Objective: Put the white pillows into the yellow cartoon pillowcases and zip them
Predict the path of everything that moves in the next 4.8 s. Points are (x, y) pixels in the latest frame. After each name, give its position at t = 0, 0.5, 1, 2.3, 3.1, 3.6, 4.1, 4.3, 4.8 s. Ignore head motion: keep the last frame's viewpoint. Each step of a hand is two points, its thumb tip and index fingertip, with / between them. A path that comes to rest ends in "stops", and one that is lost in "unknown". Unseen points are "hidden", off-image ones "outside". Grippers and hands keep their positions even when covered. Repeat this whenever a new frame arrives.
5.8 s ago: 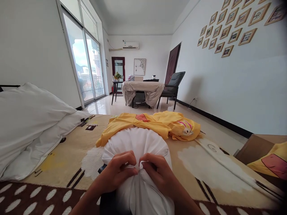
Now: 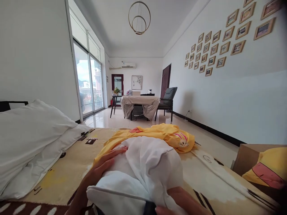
white pillow: (143, 176) (155, 192) (146, 186) (149, 186) (168, 204) (166, 206) outside outside outside
yellow cartoon rabbit pillowcase: (128, 136) (128, 136) (128, 136) (128, 136) (128, 136) (128, 136) (130, 162) (133, 160) (127, 157)

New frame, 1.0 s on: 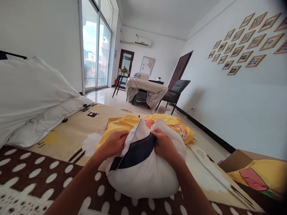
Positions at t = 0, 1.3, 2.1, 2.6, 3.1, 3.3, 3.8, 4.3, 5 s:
white pillow: (146, 164) (153, 166) (169, 185) (164, 185) (167, 193) (165, 196) (158, 190) (174, 185) (183, 199)
yellow cartoon rabbit pillowcase: (126, 125) (126, 125) (126, 125) (126, 125) (128, 139) (133, 139) (130, 136) (143, 133) (138, 139)
right hand: (156, 142)/(148, 140) (169, 152)/(165, 131) unknown

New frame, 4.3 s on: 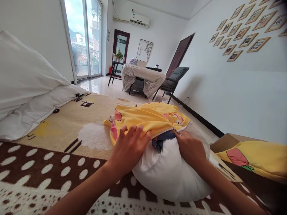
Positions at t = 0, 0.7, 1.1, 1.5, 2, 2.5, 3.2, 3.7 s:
white pillow: (170, 167) (182, 182) (180, 172) (186, 164) (186, 155) (194, 152) (196, 157) (190, 137)
yellow cartoon rabbit pillowcase: (143, 119) (138, 125) (133, 124) (130, 128) (145, 120) (145, 128) (142, 125) (139, 117)
left hand: (143, 139)/(149, 131) (146, 148)/(150, 143) (139, 134)/(139, 135) (143, 145)/(143, 153) (140, 137)/(139, 144) (153, 158)/(149, 166) (148, 149)/(146, 161) (146, 148)/(144, 160)
right hand: (176, 137)/(172, 133) (206, 185)/(191, 165) (142, 193)/(142, 158) (139, 160)/(139, 147) (168, 134)/(167, 129) (158, 137)/(157, 130) (149, 162)/(147, 149) (141, 142)/(134, 135)

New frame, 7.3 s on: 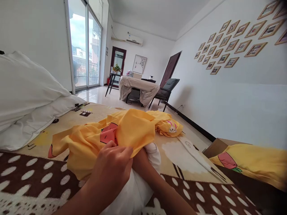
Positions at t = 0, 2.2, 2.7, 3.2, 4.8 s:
white pillow: (132, 185) (122, 140) (125, 130) (137, 143) (111, 165)
yellow cartoon rabbit pillowcase: (110, 139) (92, 112) (73, 113) (129, 118) (116, 127)
left hand: (128, 152)/(130, 159) (110, 127)/(110, 128) (102, 149)/(103, 155) (115, 136)/(115, 136) (120, 144)/(125, 145)
right hand: (123, 144)/(119, 140) (97, 159)/(97, 144) (101, 132)/(97, 131) (111, 143)/(108, 139) (115, 149)/(115, 145)

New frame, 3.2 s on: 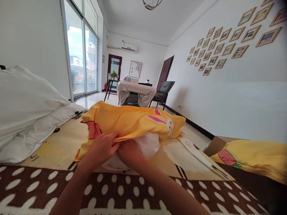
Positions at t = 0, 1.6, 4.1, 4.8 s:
white pillow: (139, 146) (115, 169) hidden outside
yellow cartoon rabbit pillowcase: (130, 122) (118, 132) (164, 181) (164, 144)
left hand: (119, 140)/(119, 141) (123, 148)/(128, 149) (128, 160)/(123, 145) (120, 93)/(102, 106)
right hand: (114, 148)/(111, 144) (119, 154)/(118, 150) (269, 161)/(261, 153) (273, 114)/(270, 119)

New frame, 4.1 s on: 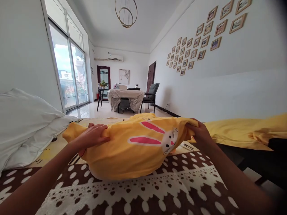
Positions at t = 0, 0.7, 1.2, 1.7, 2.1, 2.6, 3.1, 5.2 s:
white pillow: hidden (107, 154) (107, 143) (113, 130) (116, 126) (114, 126) hidden (123, 146)
yellow cartoon rabbit pillowcase: (132, 146) (127, 123) (133, 132) (127, 140) (123, 141) (126, 139) (127, 138) (127, 129)
left hand: (110, 138)/(108, 132) (99, 99)/(89, 107) (94, 113)/(92, 117) (106, 134)/(111, 132) (113, 130)/(116, 134) (108, 142)/(103, 147) (110, 120)/(103, 125) (102, 136)/(103, 139)
right hand: (184, 123)/(185, 121) (184, 99)/(186, 101) (153, 128)/(149, 128) (150, 131)/(153, 133) (129, 129)/(130, 130) (133, 113)/(142, 115) (144, 101)/(151, 107) unknown

